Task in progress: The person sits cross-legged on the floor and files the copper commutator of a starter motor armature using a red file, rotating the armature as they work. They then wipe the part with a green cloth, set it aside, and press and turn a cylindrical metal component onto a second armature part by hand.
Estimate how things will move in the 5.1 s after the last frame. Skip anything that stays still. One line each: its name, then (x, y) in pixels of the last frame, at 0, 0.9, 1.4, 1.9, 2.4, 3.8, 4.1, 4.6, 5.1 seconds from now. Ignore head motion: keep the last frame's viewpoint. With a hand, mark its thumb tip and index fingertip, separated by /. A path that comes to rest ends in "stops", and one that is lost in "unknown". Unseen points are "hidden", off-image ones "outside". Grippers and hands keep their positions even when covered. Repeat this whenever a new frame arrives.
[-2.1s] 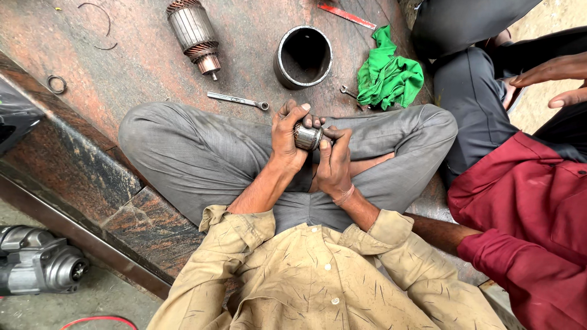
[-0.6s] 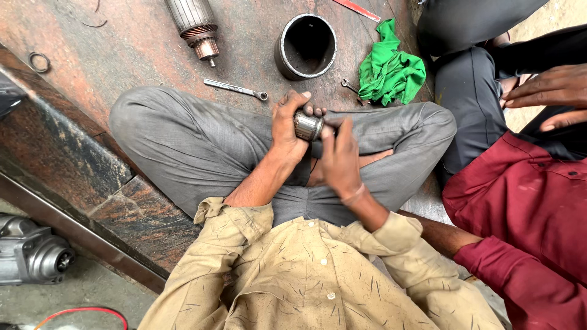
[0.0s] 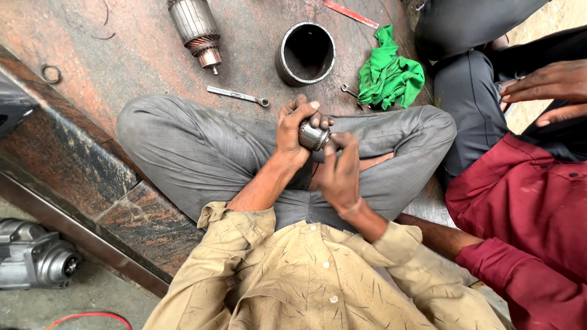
small starter motor armature: (313, 137) (310, 137) (315, 140) (307, 135) (308, 135) (312, 138) (317, 148) (311, 140) (310, 139)
left hand: (316, 106)/(302, 116) (308, 104)/(298, 115) (318, 117)/(301, 125) (306, 103)/(293, 113) (308, 105)/(293, 114) (314, 112)/(296, 122) (326, 121)/(306, 127) (309, 106)/(292, 121) (311, 107)/(296, 119)

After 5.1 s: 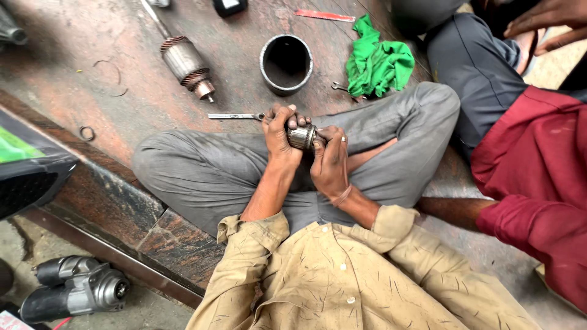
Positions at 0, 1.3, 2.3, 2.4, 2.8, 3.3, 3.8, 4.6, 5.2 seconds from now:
dark brown sandpaper strip: (322, 137) hidden (317, 132) (325, 133) (326, 130) (323, 152) stops
right hand: (318, 140)/(323, 134) (324, 125)/(324, 124) (313, 142)/(318, 132) (318, 138)/(323, 131) (323, 134)/(324, 131) (327, 126)/(325, 127) (324, 128)/(326, 128) (318, 144)/(319, 132) (326, 126)/(327, 124)

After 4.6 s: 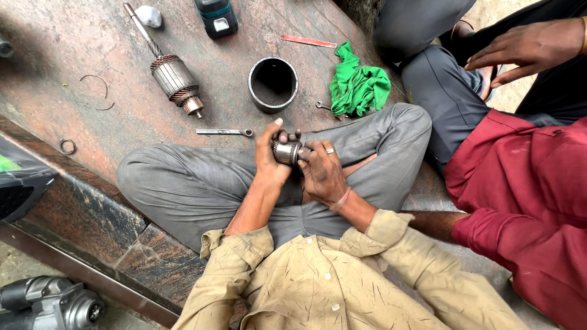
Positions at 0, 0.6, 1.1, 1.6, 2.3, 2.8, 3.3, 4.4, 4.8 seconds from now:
small starter motor armature: (286, 152) (290, 151) (289, 152) (284, 149) (287, 148) (292, 149) (293, 150) (270, 149) (267, 147)
dark brown sandpaper strip: (304, 167) (305, 167) (305, 164) (307, 152) (311, 148) (311, 160) (312, 146) (300, 156) (299, 153)
left hand: (278, 120)/(274, 132) (286, 125)/(273, 138) (282, 125)/(272, 137) (275, 122)/(268, 135) (279, 123)/(270, 131) (285, 123)/(276, 133) (287, 123)/(278, 134) (263, 123)/(259, 133) (263, 124)/(260, 129)
right hand: (301, 161)/(301, 150) (308, 144)/(309, 142) (307, 146)/(307, 147) (302, 155)/(306, 147) (304, 152)/(308, 143) (309, 145)/(309, 145) (309, 146)/(313, 148) (292, 154)/(298, 149) (293, 157)/(299, 149)

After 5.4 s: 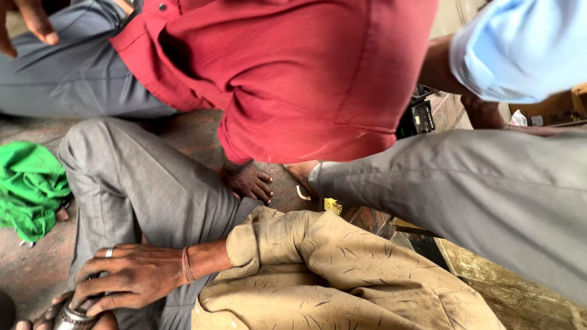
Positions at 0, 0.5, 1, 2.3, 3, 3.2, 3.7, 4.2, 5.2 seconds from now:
small starter motor armature: (73, 320) (82, 322) (79, 318) (79, 323) (76, 327) (79, 324) (80, 325) (79, 327) outside
left hand: outside/(44, 327) outside outside/(34, 326) outside outside outside (26, 328)/outside (65, 320)/outside outside
right hand: (100, 313)/(80, 302) (94, 305)/(95, 287) (97, 301)/(96, 289) (100, 310)/(93, 298) (104, 325)/(86, 312) (101, 322)/(84, 316) (103, 320)/(86, 308) (90, 314)/(90, 296) outside

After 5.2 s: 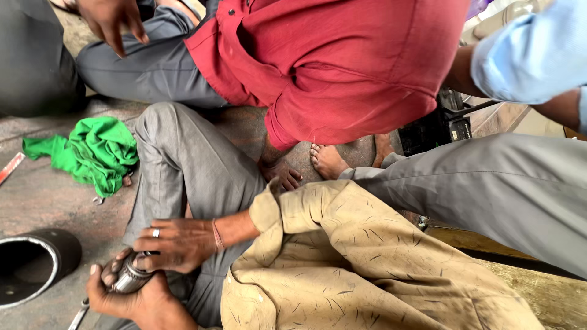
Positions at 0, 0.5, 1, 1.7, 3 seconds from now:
left hand: (89, 269)/(100, 283) (103, 268)/(114, 285) (88, 268)/(101, 282) (85, 269)/(99, 282) (78, 277)/(78, 292)
right hand: (156, 269)/(136, 266) (151, 247)/(155, 241) (158, 264)/(141, 253) (148, 264)/(134, 251) (119, 241)/(120, 230)

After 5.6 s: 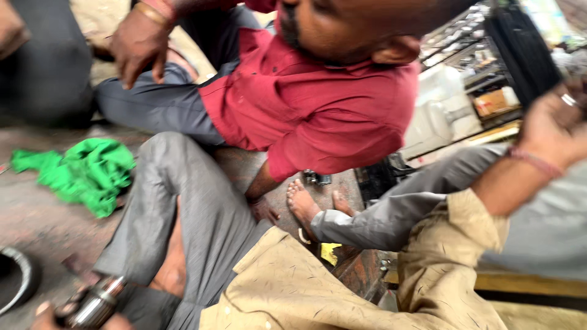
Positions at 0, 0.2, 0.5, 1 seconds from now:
dark brown sandpaper strip: (80, 268) (80, 268) (80, 268) (90, 246)
left hand: (48, 299)/(41, 300) (47, 311)/(49, 305) (50, 307)/(59, 315) (26, 319)/(33, 327)

